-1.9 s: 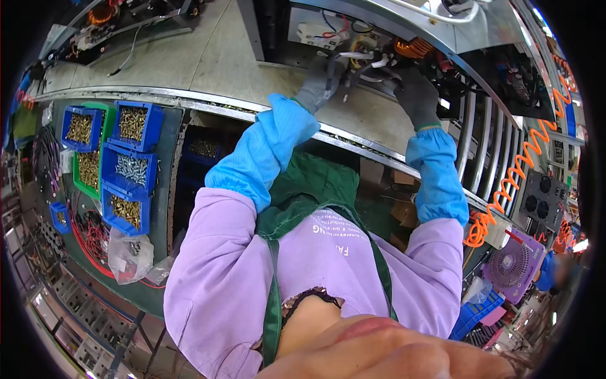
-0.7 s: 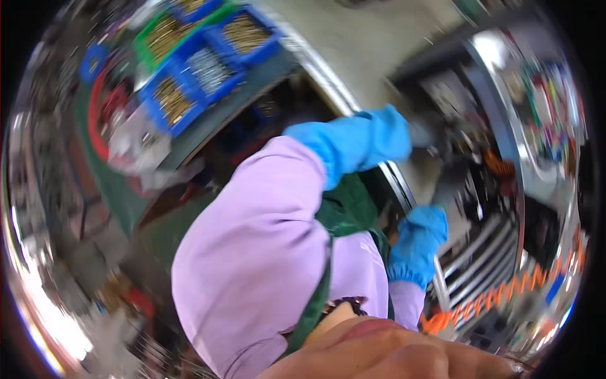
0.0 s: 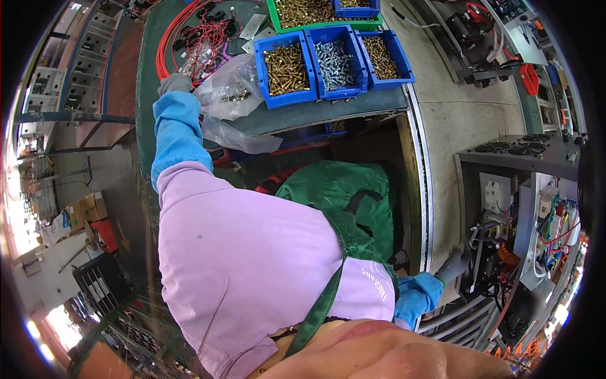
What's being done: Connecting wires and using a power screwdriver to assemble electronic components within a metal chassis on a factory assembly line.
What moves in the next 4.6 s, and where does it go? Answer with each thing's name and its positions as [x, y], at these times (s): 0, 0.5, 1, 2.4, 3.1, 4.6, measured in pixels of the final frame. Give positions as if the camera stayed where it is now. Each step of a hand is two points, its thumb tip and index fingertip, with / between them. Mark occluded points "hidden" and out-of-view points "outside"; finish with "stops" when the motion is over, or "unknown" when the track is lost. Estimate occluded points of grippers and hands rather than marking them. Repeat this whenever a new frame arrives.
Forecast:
long red wire: hidden hidden [376, 56] [435, 333] [456, 341] [461, 323]
left hand: [183, 71]/[173, 76] [205, 20]/[215, 15] [248, 51]/[247, 42] outside [442, 155]/[449, 153] [492, 300]/[501, 304]
right hand: [461, 246]/[464, 243] [451, 222]/[449, 215] [425, 153]/[415, 146] [496, 338]/[503, 332] [497, 352]/[499, 353] [501, 315]/[505, 316]

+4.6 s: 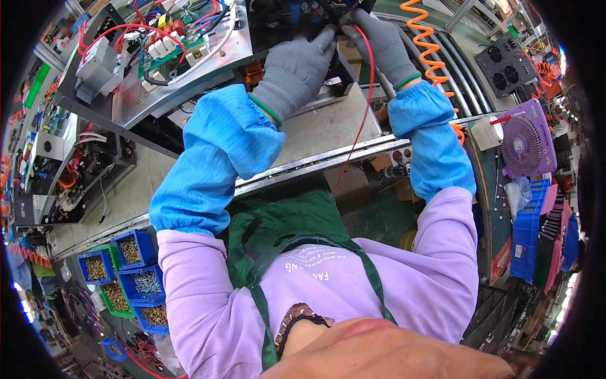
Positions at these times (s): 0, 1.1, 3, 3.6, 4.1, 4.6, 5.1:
long red wire: [369, 95] [358, 93] [358, 96] [326, 26] [358, 36] [337, 53] [308, 79]
left hand: [323, 61]/[328, 41] [334, 49]/[338, 53] [246, 180]/[253, 174] [195, 226]/[196, 214] [141, 251]/[137, 244] [103, 258]/[98, 260] [91, 258]/[89, 258]
right hand: [345, 30]/[347, 22] [342, 22]/[347, 19] [326, 58]/[327, 60] [326, 73]/[326, 74] [348, 56]/[345, 58] [334, 68]/[335, 65] [324, 103]/[322, 103]

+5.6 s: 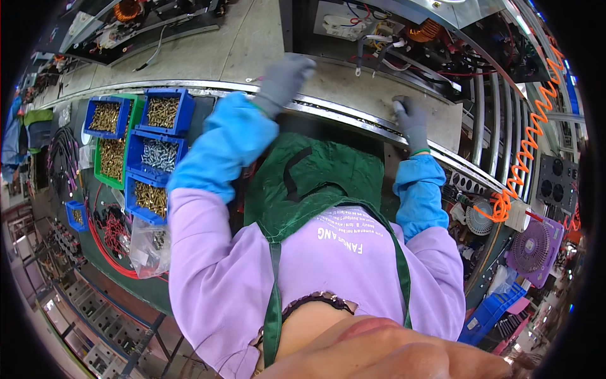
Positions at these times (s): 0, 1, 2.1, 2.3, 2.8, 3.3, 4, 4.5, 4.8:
short purple-sleeved wire with ring terminals: [260, 79] [260, 79] [318, 81] [324, 82] [327, 89] [322, 105] [315, 100] [331, 113] [316, 100]
left hand: [300, 71]/[307, 65] [325, 71]/[325, 60] [308, 87]/[304, 77] [321, 85]/[314, 70] [315, 86]/[315, 82] [313, 104]/[317, 104] [308, 98]/[302, 98] [322, 106]/[314, 111] [319, 104]/[310, 103]
right hand: [396, 104]/[395, 102] [334, 85]/[344, 82] [327, 88]/[322, 86] [338, 80]/[331, 76] [347, 89]/[340, 87] [332, 96]/[330, 104] [329, 89]/[327, 79] [346, 86]/[355, 74] [325, 100]/[330, 85]

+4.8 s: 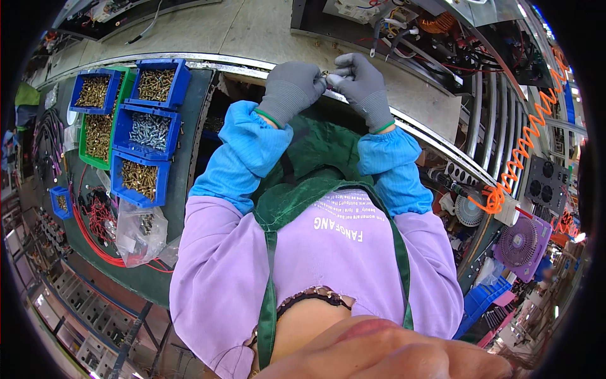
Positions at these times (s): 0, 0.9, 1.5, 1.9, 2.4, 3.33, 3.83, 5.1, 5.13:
long red wire: [462, 68] [462, 68] [462, 68] [462, 68] [462, 68] [462, 68] [462, 68] [447, 61] [448, 62]
short purple-sleeved wire with ring terminals: [323, 78] [324, 60] hidden hidden hidden hidden hidden hidden hidden
small brass screw: [325, 73] [329, 47] [341, 28] [352, 32] [349, 34] [334, 35] [341, 37] stops
short red chassis lead: [379, 2] [379, 2] [383, 9] [379, 15] [374, 18] [359, 20] [362, 22] stops
pair of white cables with black sleeves: [386, 32] [392, 22] [429, 47] [412, 45] stops
left hand: [324, 83]/[313, 81] [326, 51]/[326, 51] [341, 35]/[341, 34] [351, 37]/[351, 37] [346, 37]/[338, 37] [333, 38]/[334, 41] [337, 39]/[338, 42] [342, 47]/[342, 48] [343, 46]/[343, 47]
right hand: [331, 78]/[337, 64] [381, 30]/[386, 28] [380, 26]/[381, 25] [364, 33]/[372, 29] [359, 36]/[362, 29] [338, 47]/[342, 39] [344, 51]/[345, 42] [345, 42]/[346, 34] [343, 41]/[343, 34]

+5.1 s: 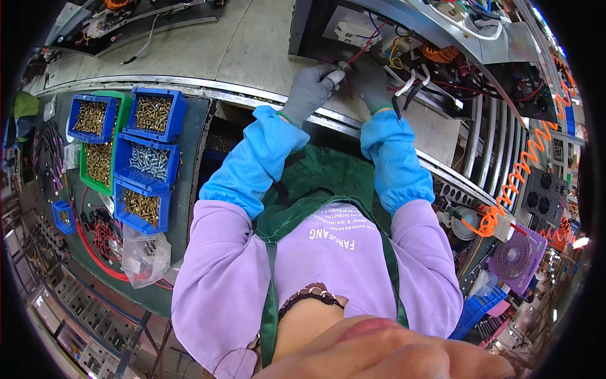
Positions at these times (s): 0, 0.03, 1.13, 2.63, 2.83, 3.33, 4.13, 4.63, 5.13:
long red wire: [450, 85] [450, 86] [453, 88] [461, 95] [459, 91] [457, 92] [454, 92] [397, 76] [423, 90]
short purple-sleeved wire with ring terminals: hidden hidden [349, 69] [359, 70] [356, 68] [349, 64] [349, 63] [347, 62] [336, 57]
silver pneumatic screwdriver: [444, 208] [444, 208] [444, 208] [444, 208] [444, 208] [444, 208] [444, 208] [444, 208] [446, 195]
short red chassis lead: [364, 48] [364, 49] [366, 47] [382, 57] [382, 45] [381, 39] hidden hidden hidden
left hand: [343, 74]/[342, 74] [343, 74]/[343, 73] [340, 69]/[341, 68] [353, 64]/[350, 56] [360, 59]/[352, 52] [348, 48]/[347, 48] [350, 49]/[346, 46] [349, 48]/[346, 50] [335, 46]/[338, 40]
right hand: [346, 65]/[347, 56] [343, 64]/[344, 55] [354, 77]/[355, 66] [357, 74]/[359, 67] [351, 73]/[355, 65] [360, 74]/[360, 56] [356, 44]/[367, 43] [372, 112]/[376, 102] [434, 204]/[440, 199]

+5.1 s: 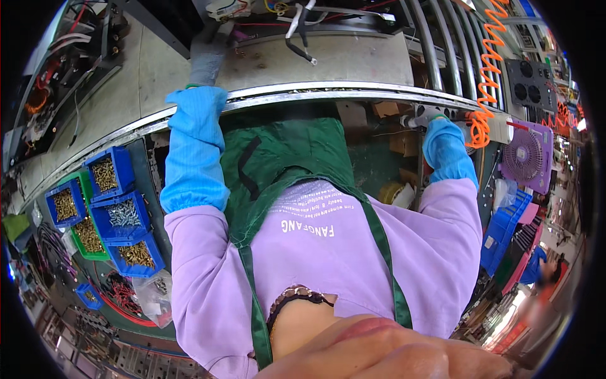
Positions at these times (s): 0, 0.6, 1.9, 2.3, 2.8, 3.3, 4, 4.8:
long red wire: [327, 20] [285, 25] [288, 25] [283, 26] stops
short purple-sleeved wire with ring terminals: [239, 36] [248, 30] [258, 33] stops
silver pneumatic screwdriver: [424, 118] [387, 123] [241, 129] [245, 122] [230, 124] [227, 125] [218, 130] [217, 125]
left hand: [231, 27]/[232, 20] [235, 21]/[235, 17] [244, 23]/[242, 13] [242, 24]/[242, 12] [244, 25]/[241, 15] [246, 25]/[246, 16] [250, 11]/[252, 11] [243, 26]/[240, 17]
right hand: [416, 132]/[422, 124] [412, 157]/[410, 138] [280, 121]/[290, 73] [285, 114]/[290, 70] [269, 113]/[281, 72] [268, 114]/[276, 75] [263, 113]/[270, 76] [264, 106]/[266, 76]

